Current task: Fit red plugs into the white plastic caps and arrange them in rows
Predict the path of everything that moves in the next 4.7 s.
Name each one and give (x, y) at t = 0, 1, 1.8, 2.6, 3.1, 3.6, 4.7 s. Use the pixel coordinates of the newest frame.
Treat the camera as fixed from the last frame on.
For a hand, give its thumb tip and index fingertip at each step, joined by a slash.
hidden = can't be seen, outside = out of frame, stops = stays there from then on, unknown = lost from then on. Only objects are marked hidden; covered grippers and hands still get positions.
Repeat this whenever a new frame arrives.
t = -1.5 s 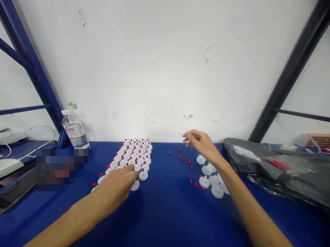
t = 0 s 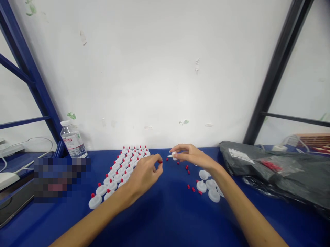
white plastic cap: (174, 156) (162, 163) (145, 193) (143, 190) (140, 188) stops
white plastic cap: (195, 154) (195, 154) (195, 154) (190, 158) (190, 155) (187, 150) (164, 159)
small red plug: (161, 161) (158, 163) hidden hidden (140, 182) stops
small red plug: (178, 163) (178, 163) (178, 163) (178, 163) hidden hidden (159, 162)
left hand: (161, 164)/(163, 165) (157, 164)/(162, 165) (135, 187)/(141, 192) (159, 184)/(157, 185) (178, 164)/(181, 161) (180, 175)/(183, 172) (159, 163)/(160, 162)
right hand: (174, 155)/(171, 153) (165, 161)/(160, 158) (169, 150)/(166, 153) (189, 159)/(187, 156) (192, 156)/(188, 156) (186, 153)/(185, 149) (165, 160)/(162, 156)

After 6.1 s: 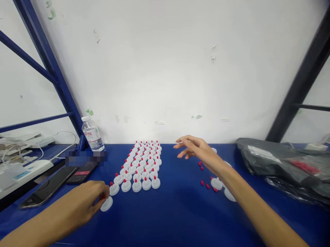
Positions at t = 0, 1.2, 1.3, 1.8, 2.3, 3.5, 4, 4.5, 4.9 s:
white plastic cap: (213, 150) (206, 146) (205, 146) (184, 147) (178, 150) hidden (123, 197) stops
small red plug: hidden hidden hidden (171, 148) (172, 152) hidden (121, 191) stops
small red plug: (202, 183) (202, 183) (202, 183) (202, 183) (202, 183) (202, 183) (202, 183) (190, 170) (181, 161)
left hand: (105, 198)/(106, 203) (187, 157)/(185, 153) (186, 156)/(185, 153) (172, 149)/(174, 147) (172, 153)/(176, 151) unknown
right hand: (183, 138)/(176, 143) (205, 149)/(202, 145) (204, 148)/(200, 145) (184, 145)/(181, 143) (179, 152)/(175, 148) (188, 136)/(183, 138) (209, 143)/(207, 140) (216, 171)/(218, 169) (219, 167)/(216, 168)

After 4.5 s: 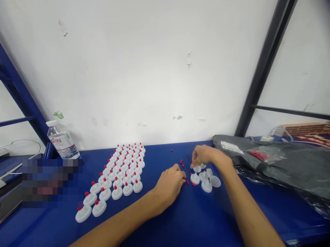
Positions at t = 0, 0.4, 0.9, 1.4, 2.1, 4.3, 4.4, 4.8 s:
white plastic cap: (197, 168) (195, 165) (170, 151) (156, 158) (157, 152) hidden hidden (111, 206)
small red plug: (170, 170) (161, 162) (150, 152) (152, 157) (151, 155) hidden hidden (110, 199)
left hand: (184, 181)/(186, 180) (181, 180)/(180, 180) (152, 154)/(154, 152) (153, 160)/(156, 157) (151, 157)/(154, 155) unknown
right hand: (194, 168)/(196, 166) (197, 164)/(194, 165) (169, 151)/(168, 150) (156, 161)/(153, 157) (159, 154)/(154, 148) (183, 137)/(182, 140) (187, 144)/(188, 145) (193, 160)/(198, 159)

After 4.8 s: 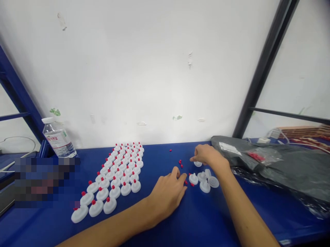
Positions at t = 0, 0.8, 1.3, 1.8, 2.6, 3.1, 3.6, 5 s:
white plastic cap: (198, 163) (170, 153) (151, 155) (150, 156) (144, 166) (122, 206) hidden (121, 202)
white plastic cap: (201, 159) (201, 159) (201, 159) (201, 159) (201, 159) (201, 159) (201, 159) (155, 152)
small red plug: (186, 183) (148, 153) (144, 157) (145, 158) (138, 166) (120, 201) hidden (120, 195)
small red plug: hidden hidden hidden hidden hidden hidden (180, 163) (147, 148)
left hand: (184, 188)/(186, 179) (148, 156)/(149, 155) (146, 159)/(145, 159) (147, 161)/(148, 158) (140, 167)/(145, 166) (119, 199)/(123, 205) (158, 198)/(161, 201) (148, 148)/(149, 148)
right hand: (192, 160)/(197, 159) (169, 155)/(166, 152) (154, 158)/(151, 153) (153, 160)/(149, 154) (146, 168)/(141, 162) (161, 143)/(157, 144) (191, 146)/(192, 146) (156, 153)/(155, 150)

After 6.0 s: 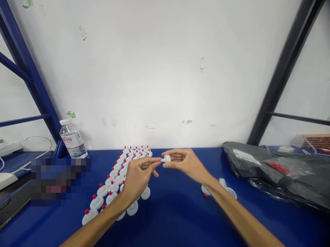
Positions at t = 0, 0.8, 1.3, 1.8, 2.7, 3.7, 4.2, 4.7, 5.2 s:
white plastic cap: (167, 160) (160, 192) (146, 207) (146, 207) stops
white plastic cap: (206, 190) (206, 190) (206, 190) (206, 190) (208, 182) (197, 156) (174, 166) stops
small red plug: (160, 161) hidden hidden hidden (144, 199) stops
small red plug: (192, 168) (192, 168) (192, 168) (192, 168) hidden (186, 149) (166, 159) (167, 162) (167, 159)
left hand: (160, 161)/(162, 160) (159, 184)/(163, 183) (142, 200)/(147, 206) unknown
right hand: (165, 166)/(162, 156) (174, 146)/(167, 150) (177, 145)/(172, 151) (190, 146)/(188, 149) (207, 178)/(208, 177) (192, 150)/(195, 153) (171, 153)/(168, 156) (168, 155)/(166, 154) (170, 150)/(166, 151)

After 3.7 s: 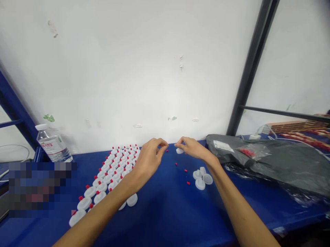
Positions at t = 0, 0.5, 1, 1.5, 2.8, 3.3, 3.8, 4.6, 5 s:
white plastic cap: (179, 150) (156, 161) (155, 161) (154, 160) (64, 240) (69, 232) stops
white plastic cap: (200, 184) (200, 184) (200, 184) (200, 184) (200, 184) (200, 184) (200, 184) (190, 190) (174, 209)
small red plug: (167, 145) (150, 155) (151, 157) (149, 155) (66, 231) (66, 229) stops
small red plug: (188, 183) (188, 183) (188, 183) (188, 183) (188, 183) (188, 183) (188, 183) (171, 191) (154, 204)
left hand: (166, 146)/(168, 147) (151, 153)/(152, 154) (153, 156)/(155, 157) (154, 156)/(154, 152) (64, 243)/(70, 229) unknown
right hand: (175, 144)/(178, 147) (154, 149)/(152, 152) (151, 151)/(150, 151) (152, 146)/(150, 148) (161, 137)/(155, 142) (167, 133)/(162, 137) (208, 176)/(206, 175) (188, 184)/(192, 188) (164, 211)/(171, 201)

